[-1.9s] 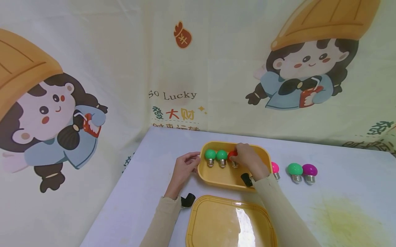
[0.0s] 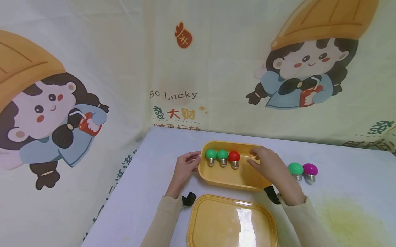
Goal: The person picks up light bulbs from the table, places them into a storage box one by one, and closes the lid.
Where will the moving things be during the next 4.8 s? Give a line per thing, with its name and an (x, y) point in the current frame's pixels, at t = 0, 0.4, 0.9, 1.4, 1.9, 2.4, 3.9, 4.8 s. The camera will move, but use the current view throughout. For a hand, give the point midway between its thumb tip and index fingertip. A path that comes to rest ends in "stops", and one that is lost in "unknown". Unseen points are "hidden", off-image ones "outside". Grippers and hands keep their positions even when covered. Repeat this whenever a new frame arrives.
purple light bulb: (310, 172) (310, 172) (310, 172) (310, 172) (310, 172) (310, 170) (312, 166) (291, 162)
right hand: (250, 159) (259, 164) (270, 166) (282, 168) (296, 168) (307, 168) (312, 166) (290, 162)

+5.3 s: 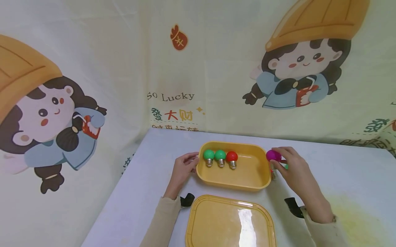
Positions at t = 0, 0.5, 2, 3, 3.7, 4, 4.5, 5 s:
purple light bulb: (273, 158) (263, 159) (248, 155) (243, 158) stops
right hand: (274, 158) (264, 158) (245, 156) (242, 158) (243, 157) (247, 157) (262, 159) (277, 161)

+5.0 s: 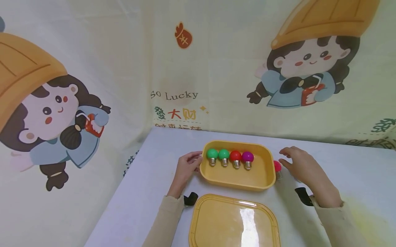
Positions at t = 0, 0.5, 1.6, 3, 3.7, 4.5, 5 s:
green light bulb: (298, 169) (298, 169) (296, 169) (276, 157) (265, 156) (258, 156) (258, 156)
right hand: (281, 161) (294, 165) (298, 168) (276, 155) (264, 155) (256, 158) (256, 158)

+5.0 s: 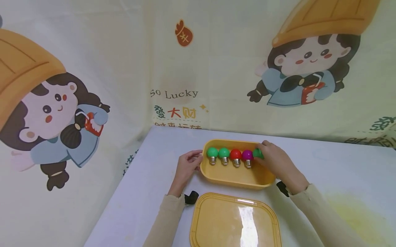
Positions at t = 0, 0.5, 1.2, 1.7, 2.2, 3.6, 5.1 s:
pink light bulb: (277, 168) (277, 168) (277, 168) (277, 168) (277, 168) (279, 165) (276, 156)
right hand: (257, 156) (258, 158) (260, 158) (271, 156) (278, 159) (276, 165) (274, 156)

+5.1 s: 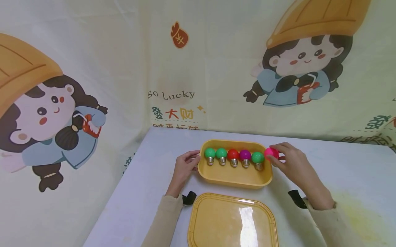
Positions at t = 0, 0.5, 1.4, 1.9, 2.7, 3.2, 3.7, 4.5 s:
pink light bulb: (272, 155) (263, 156) (248, 162) (244, 166) (243, 170) stops
left hand: (200, 155) (200, 155) (200, 156) (200, 156) (200, 156) (200, 156) (200, 156) (190, 167)
right hand: (270, 156) (260, 157) (245, 163) (242, 167) (240, 169) (241, 169) (248, 169) (261, 180)

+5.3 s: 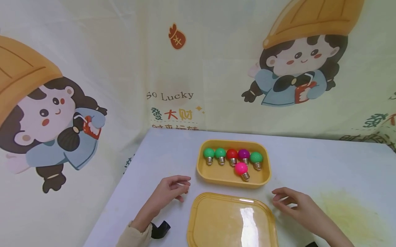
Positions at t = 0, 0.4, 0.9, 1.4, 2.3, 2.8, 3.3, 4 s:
yellow box lid: (231, 224) (231, 224) (231, 224) (232, 224) (231, 221) (231, 217) (231, 210) (233, 194)
left hand: (189, 185) (193, 197) (192, 203) (193, 207) (193, 205) (189, 200) (185, 191) (181, 184)
right hand: (274, 202) (275, 215) (273, 221) (271, 220) (269, 216) (273, 211) (277, 205) (286, 202)

